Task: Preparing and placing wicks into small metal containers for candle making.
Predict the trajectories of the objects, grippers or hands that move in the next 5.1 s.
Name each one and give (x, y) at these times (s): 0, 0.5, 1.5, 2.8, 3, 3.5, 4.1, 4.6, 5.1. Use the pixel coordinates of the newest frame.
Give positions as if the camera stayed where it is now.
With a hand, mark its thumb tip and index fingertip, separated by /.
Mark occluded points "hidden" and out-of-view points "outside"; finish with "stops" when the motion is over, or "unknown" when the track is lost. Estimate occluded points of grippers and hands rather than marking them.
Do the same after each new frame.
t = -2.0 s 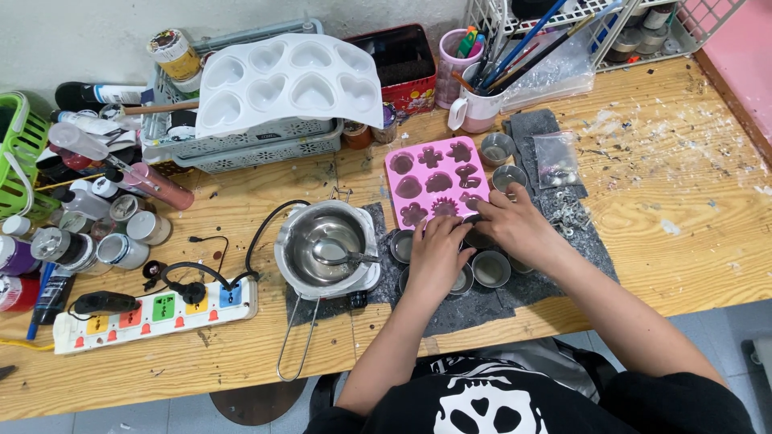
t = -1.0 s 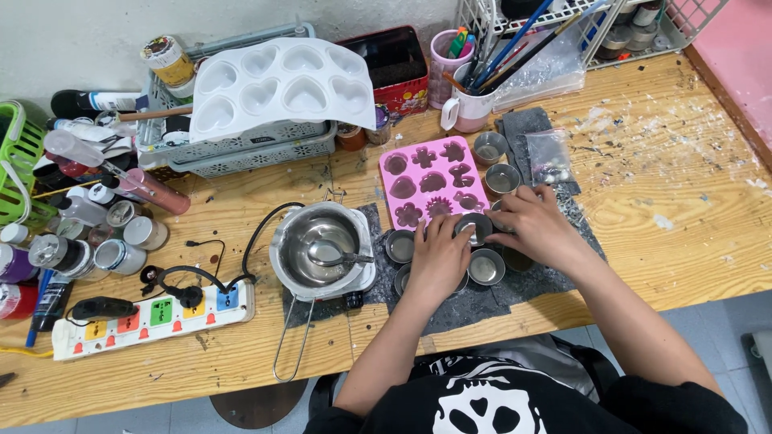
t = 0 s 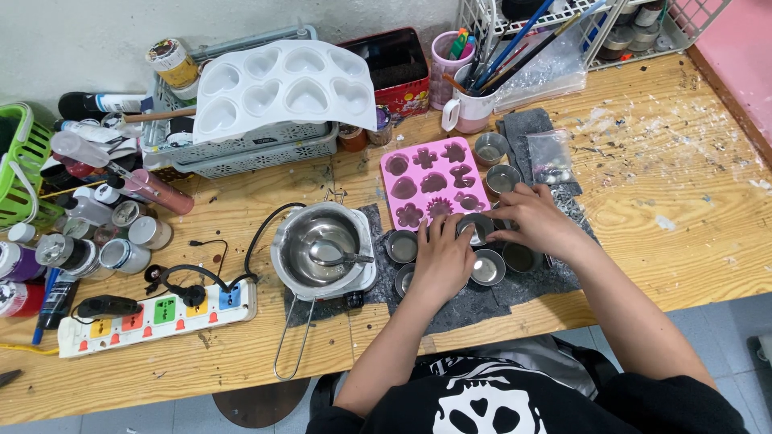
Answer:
short candle wick with metal tab: hidden hidden hidden hidden hidden (577, 219) (582, 217) (578, 238) (516, 272)
left hand: (469, 251)/(468, 227) (471, 253)/(472, 232) (469, 249)/(471, 228) (532, 263)/(532, 248) (535, 268)/(535, 256) (518, 264)/(523, 256) (583, 262)/(576, 240) (575, 244)/(574, 236) (511, 265)/(516, 268)
right hand: (494, 243)/(486, 217) (492, 243)/(487, 216) (489, 244)/(484, 217) (583, 229)/(591, 221) (589, 230)/(593, 223) (585, 227)/(588, 221) (591, 217)/(593, 212) (588, 245)/(593, 239) (521, 286)/(530, 290)

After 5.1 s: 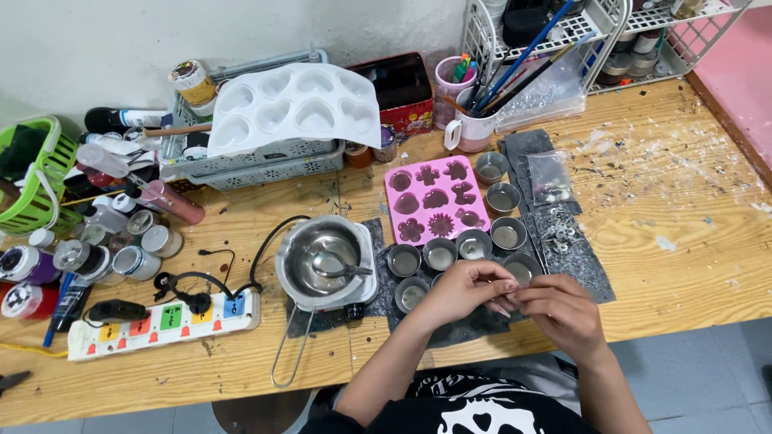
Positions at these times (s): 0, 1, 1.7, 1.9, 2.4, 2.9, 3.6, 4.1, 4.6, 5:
short candle wick with metal tab: (515, 291) (494, 258) (498, 267) (502, 271) (535, 275) (508, 336) (468, 345) (483, 312) (423, 300) (410, 300)
left hand: (510, 283)/(516, 287) (488, 267)/(490, 257) (498, 275)/(496, 263) (499, 279)/(500, 264) (476, 259)/(476, 239) (495, 346)/(501, 332) (461, 355)/(464, 338) (414, 323)/(402, 306) (421, 321)/(394, 297) (420, 321)/(395, 296)
right hand: (520, 305)/(528, 309) (498, 266)/(499, 254) (512, 276)/(513, 267) (514, 281)/(515, 268) (543, 285)/(548, 277) (515, 346)/(518, 334) (479, 353)/(478, 345) (496, 322)/(497, 314) (435, 305)/(434, 296) (417, 306)/(417, 299)

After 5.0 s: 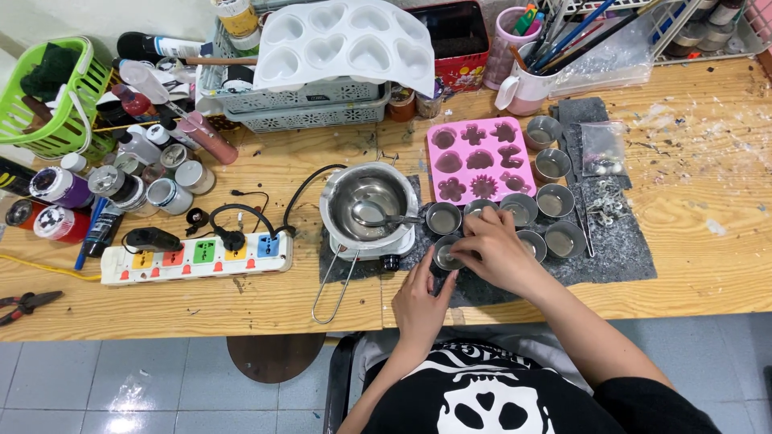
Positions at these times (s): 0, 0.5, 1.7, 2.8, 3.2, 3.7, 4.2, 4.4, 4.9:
left hand: (456, 275)/(431, 249) (455, 275)/(430, 248) (456, 275)/(430, 246) (459, 277)/(447, 250) stops
right hand: (456, 258)/(456, 251) (454, 258)/(453, 249) (453, 256)/(453, 249) (467, 254)/(463, 243) (547, 241)/(548, 231) (594, 244)/(596, 236) (616, 234)/(624, 218) (621, 227)/(618, 218) (624, 224)/(630, 220)

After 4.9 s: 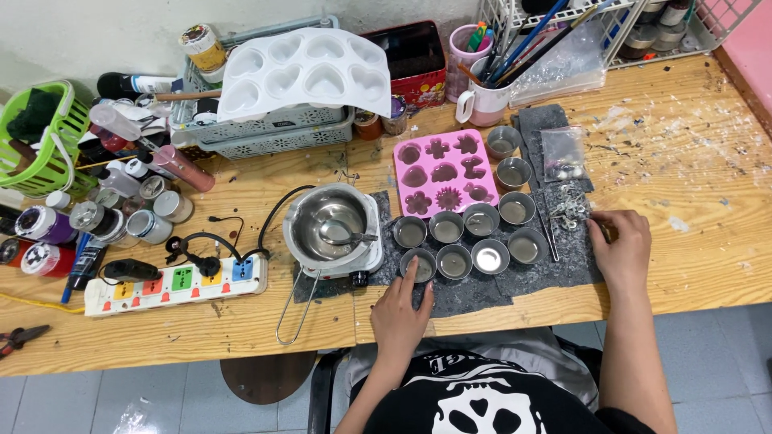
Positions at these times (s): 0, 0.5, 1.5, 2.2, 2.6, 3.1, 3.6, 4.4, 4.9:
short candle wick with metal tab: hidden hidden (590, 214) (597, 215) (599, 212) (548, 214) (551, 214) (550, 214) (553, 226)
right hand: (589, 223)/(594, 219) (591, 221)/(593, 218) (590, 219)/(596, 222) (599, 216)/(604, 220) (602, 215)/(606, 214) (553, 222)/(557, 215) (557, 223)/(563, 215) (556, 221)/(561, 214) (558, 233)/(564, 229)

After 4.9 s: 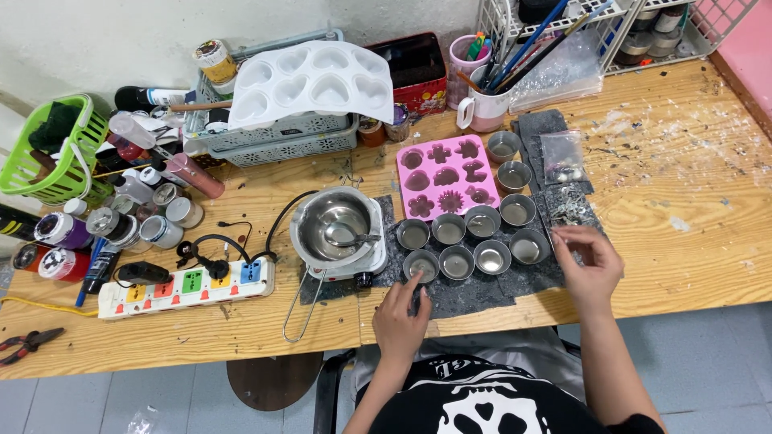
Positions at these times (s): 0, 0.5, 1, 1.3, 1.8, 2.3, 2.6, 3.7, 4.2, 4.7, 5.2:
short candle wick with metal tab: (551, 230) (559, 249) (564, 254) (567, 253) (563, 253) (506, 287) (496, 295) (498, 261) (492, 256) stops
left hand: (424, 292)/(420, 274) (430, 288)/(421, 265) (440, 292)/(426, 262) (439, 294)/(423, 262) (434, 297)/(420, 265) (471, 303)/(466, 276) (491, 308)/(493, 286) (500, 282)/(483, 246) (506, 282)/(486, 239) stops
right hand: (557, 237)/(563, 234) (564, 258)/(569, 257) (568, 262)/(574, 259) (571, 262)/(575, 258) (568, 262)/(573, 258) (518, 295)/(514, 289) (508, 304)/(504, 296) (514, 267)/(509, 257) (510, 270)/(502, 260) stops

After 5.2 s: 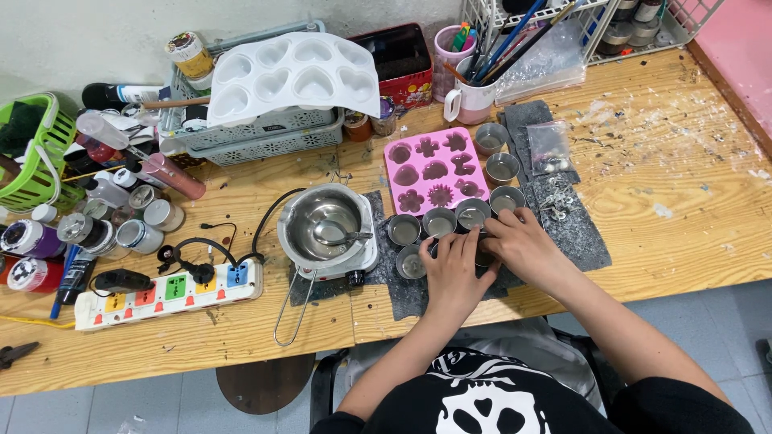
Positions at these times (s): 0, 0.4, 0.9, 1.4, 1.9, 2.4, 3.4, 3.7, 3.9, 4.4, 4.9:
left hand: (495, 269)/(475, 228) (494, 271)/(472, 229) (409, 293)/(401, 273) (418, 295)/(407, 270) (414, 294)/(395, 260) (412, 294)/(393, 261) (416, 289)/(411, 276) (419, 284)/(410, 271) (419, 282)/(411, 266) stops
right hand: (496, 255)/(487, 248) (494, 254)/(489, 247) (503, 258)/(493, 247) (493, 264)/(480, 242) (429, 289)/(416, 274) (427, 277)/(413, 259) (506, 250)/(484, 231) (519, 258)/(499, 239) (521, 259)/(501, 241) (521, 262)/(502, 245) (497, 267)/(485, 247)

